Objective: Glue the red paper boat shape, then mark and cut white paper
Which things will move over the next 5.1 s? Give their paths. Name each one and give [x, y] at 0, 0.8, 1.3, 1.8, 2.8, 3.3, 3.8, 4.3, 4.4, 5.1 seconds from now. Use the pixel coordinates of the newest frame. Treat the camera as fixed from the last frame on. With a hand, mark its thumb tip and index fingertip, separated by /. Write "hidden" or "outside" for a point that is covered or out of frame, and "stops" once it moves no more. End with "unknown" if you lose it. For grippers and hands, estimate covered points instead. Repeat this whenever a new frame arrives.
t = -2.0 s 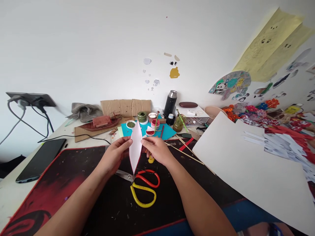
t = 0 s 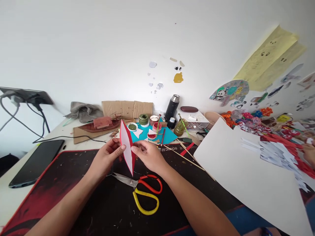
red and white paper boat shape: [127, 147] [128, 150] [130, 152] [130, 152] [131, 151] [123, 142] stops
right hand: [130, 148]/[130, 147] [131, 148]/[130, 153] [136, 146]/[136, 156] [136, 147]/[134, 155] [134, 148]/[133, 154] [130, 155]/[130, 151] [136, 148]/[132, 150] [137, 146]/[133, 150] [137, 146]/[133, 151] [137, 147]/[132, 148]

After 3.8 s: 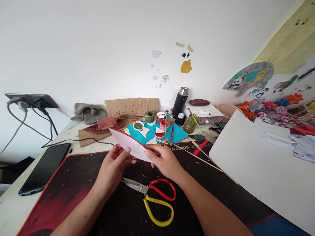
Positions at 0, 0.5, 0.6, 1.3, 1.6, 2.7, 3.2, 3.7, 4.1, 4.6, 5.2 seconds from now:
red and white paper boat shape: [131, 145] [132, 145] [132, 145] [131, 145] [128, 144] [141, 152] [141, 152] [141, 151] [141, 151] [140, 152] [137, 156]
left hand: [132, 147]/[130, 143] [133, 148]/[131, 143] [133, 148]/[131, 143] [132, 148]/[131, 143] [132, 147]/[129, 142] [137, 151]/[139, 150] [136, 151]/[139, 150] [136, 151]/[139, 149] [137, 151]/[139, 150] [139, 152]/[139, 146] [135, 148]/[134, 146]
right hand: [144, 150]/[140, 152] [145, 148]/[141, 152] [145, 148]/[141, 152] [145, 149]/[140, 149] [143, 151]/[140, 149] [148, 147]/[148, 159] [147, 147]/[149, 158] [147, 146]/[152, 158] [147, 146]/[152, 158] [146, 149]/[145, 159] [140, 157]/[138, 153]

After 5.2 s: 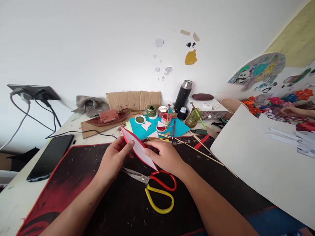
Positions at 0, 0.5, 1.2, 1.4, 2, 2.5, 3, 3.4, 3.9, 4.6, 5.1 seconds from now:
red and white paper boat shape: [138, 148] [146, 155] [143, 156] [142, 156] [142, 156] [143, 157] [143, 157] [142, 158] [143, 158] [145, 156] [144, 154]
left hand: [137, 140]/[136, 139] [142, 145]/[141, 140] [140, 144]/[139, 143] [140, 145]/[138, 144] [141, 144]/[138, 144] [141, 144]/[138, 143] [139, 142]/[138, 143] [138, 142]/[138, 143] [139, 143]/[139, 142] [147, 153]/[144, 140] [143, 146]/[143, 142]

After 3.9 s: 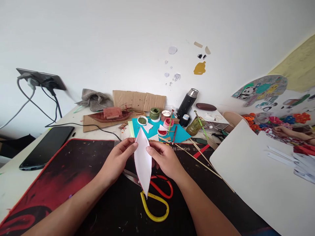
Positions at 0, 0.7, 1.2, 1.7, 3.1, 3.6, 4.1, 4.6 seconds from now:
red and white paper boat shape: [143, 160] [145, 159] [144, 156] [144, 155] [107, 126] [94, 122] [97, 127] [100, 131]
clear plastic ruler: hidden [115, 152] [115, 152] [115, 152] [115, 152] [109, 151] [103, 150] [58, 165]
left hand: [142, 144]/[140, 143] [149, 155]/[146, 142] [145, 148]/[144, 143] [145, 147]/[144, 142] [105, 121]/[105, 120] [87, 114]/[95, 113] unknown
right hand: [144, 146]/[141, 147] [145, 147]/[142, 145] [145, 145]/[144, 144] [145, 145]/[143, 146] [120, 167]/[127, 163] [100, 159]/[111, 152] [115, 156]/[122, 148] [102, 170]/[110, 168]

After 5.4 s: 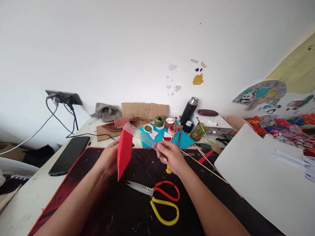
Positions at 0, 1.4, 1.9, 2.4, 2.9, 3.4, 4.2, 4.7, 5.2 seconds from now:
red and white paper boat shape: [125, 151] [136, 153] [142, 158] [147, 167] [147, 172] [148, 172] [145, 166] [146, 162] [147, 162]
clear plastic ruler: [141, 136] [144, 144] [149, 130] [147, 133] [148, 133] [149, 133] [156, 131] [155, 133] [153, 132]
left hand: [132, 145]/[129, 142] [132, 139]/[133, 139] [137, 144]/[141, 143] [144, 153]/[146, 151] [146, 155]/[149, 153] [144, 157]/[148, 155] [141, 151]/[149, 150] [149, 156]/[148, 152] [151, 157]/[148, 153]
right hand: [156, 144]/[154, 149] [158, 146]/[158, 153] [164, 143]/[161, 147] [158, 146]/[159, 150] [155, 149]/[158, 153] [155, 150]/[152, 152] stops

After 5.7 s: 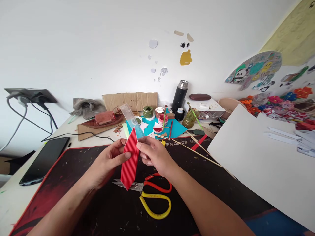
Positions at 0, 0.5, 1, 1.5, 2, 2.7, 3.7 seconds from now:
red and white paper boat shape: [130, 159] [131, 160] [135, 157] [118, 139] [110, 138] stops
clear plastic ruler: [132, 122] [133, 123] [142, 117] [138, 115] [122, 146] stops
left hand: [133, 152]/[132, 148] [135, 154]/[135, 149] [129, 153]/[135, 146] [115, 139]/[115, 130] [103, 139]/[105, 125] [102, 136]/[105, 126] [103, 136]/[106, 122]
right hand: [133, 143]/[137, 144] [135, 140]/[137, 145] [143, 133]/[145, 142] [146, 131]/[143, 142] [136, 148]/[141, 157] [138, 146]/[144, 156] [137, 147]/[144, 156]

